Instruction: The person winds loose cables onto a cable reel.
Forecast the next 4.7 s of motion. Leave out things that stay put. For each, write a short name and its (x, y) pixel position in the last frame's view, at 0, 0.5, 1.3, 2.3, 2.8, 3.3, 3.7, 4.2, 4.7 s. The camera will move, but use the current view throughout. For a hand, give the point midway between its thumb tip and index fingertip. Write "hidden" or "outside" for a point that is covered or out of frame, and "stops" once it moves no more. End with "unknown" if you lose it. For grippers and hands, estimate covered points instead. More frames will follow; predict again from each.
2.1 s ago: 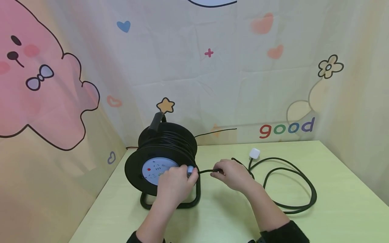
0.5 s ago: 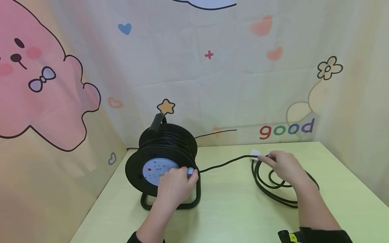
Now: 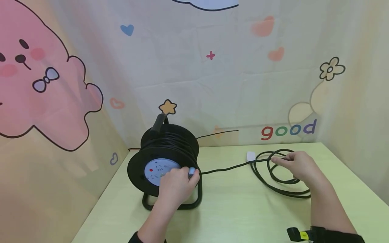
black power cable with white plug: (274, 171) (272, 170) (271, 169) (272, 172) (270, 171) (269, 171) (269, 169) (261, 161) (273, 164)
left hand: (195, 173) (195, 173) (195, 176) (190, 188) (178, 193) stops
right hand: (278, 160) (278, 159) (269, 160) (246, 165) (232, 167) (234, 167) (249, 161) (266, 156) (288, 160)

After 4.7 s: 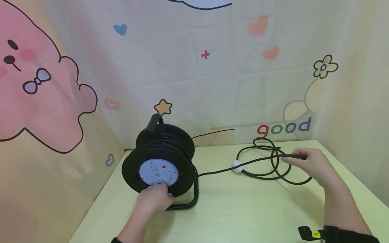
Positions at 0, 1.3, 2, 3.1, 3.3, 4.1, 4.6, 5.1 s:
black power cable with white plug: (269, 162) (263, 162) (253, 163) (248, 159) stops
left hand: (174, 193) (160, 195) (142, 190) (134, 168) (139, 164) stops
right hand: (283, 158) (267, 156) (247, 158) (214, 163) (209, 165) (207, 168) (220, 168) (240, 159)

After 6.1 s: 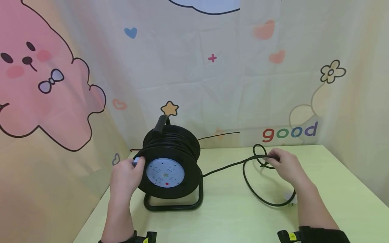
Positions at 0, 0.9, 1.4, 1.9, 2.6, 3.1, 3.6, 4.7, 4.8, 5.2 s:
black power cable with white plug: (264, 167) (269, 170) (289, 176) (289, 177) (286, 177) (285, 178) (282, 179) (277, 177) (276, 177) (274, 176)
left hand: (145, 162) (144, 163) (145, 163) (145, 162) (151, 157) (165, 156) (175, 156) (201, 175) (202, 176) (202, 179)
right hand: (265, 158) (269, 155) (271, 158) (270, 158) (260, 156) (257, 155) (249, 158) (217, 167) (215, 167) (212, 170)

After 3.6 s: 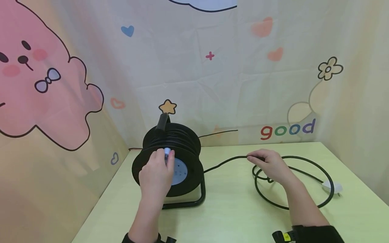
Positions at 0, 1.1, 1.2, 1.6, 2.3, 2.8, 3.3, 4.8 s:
black power cable with white plug: (280, 176) (275, 174) (274, 174) (272, 173) (275, 175) (274, 172) (266, 175) (261, 169)
left hand: (174, 155) (200, 173) (200, 174) stops
right hand: (247, 156) (216, 165) (214, 166) (211, 168) (226, 171) (228, 165) (232, 164) (259, 162)

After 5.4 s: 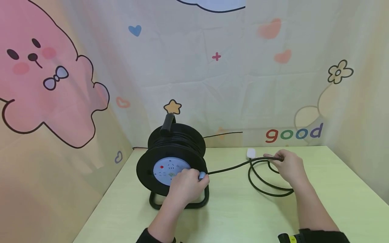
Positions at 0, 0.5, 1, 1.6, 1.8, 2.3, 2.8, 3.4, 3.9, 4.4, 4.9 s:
black power cable with white plug: (269, 171) (278, 175) (282, 176) (281, 180) (278, 181) (269, 183) (261, 184) (253, 183) (251, 183) (251, 178) (246, 173)
left hand: (203, 177) (203, 178) (203, 179) (200, 184) (199, 187) (190, 192) (177, 195) (162, 193) (157, 190) stops
right hand: (270, 158) (276, 157) (275, 155) (264, 158) (258, 160) (245, 161) (232, 162) (218, 168) (213, 173) (228, 177) (237, 168)

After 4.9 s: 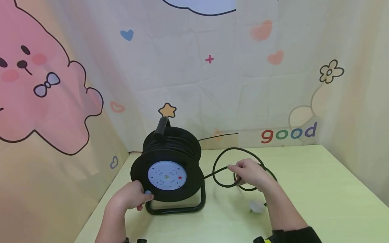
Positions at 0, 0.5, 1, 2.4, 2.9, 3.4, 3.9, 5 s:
black power cable with white plug: (242, 175) (235, 183) (251, 185) (263, 184) (256, 183) (245, 183) (239, 185) (236, 190)
left hand: (154, 196) (153, 196) (153, 196) (150, 195) (145, 189) (141, 180) (143, 173) (160, 158)
right hand: (232, 170) (235, 159) (247, 163) (271, 158) (260, 157) (247, 158) (237, 158) (214, 164)

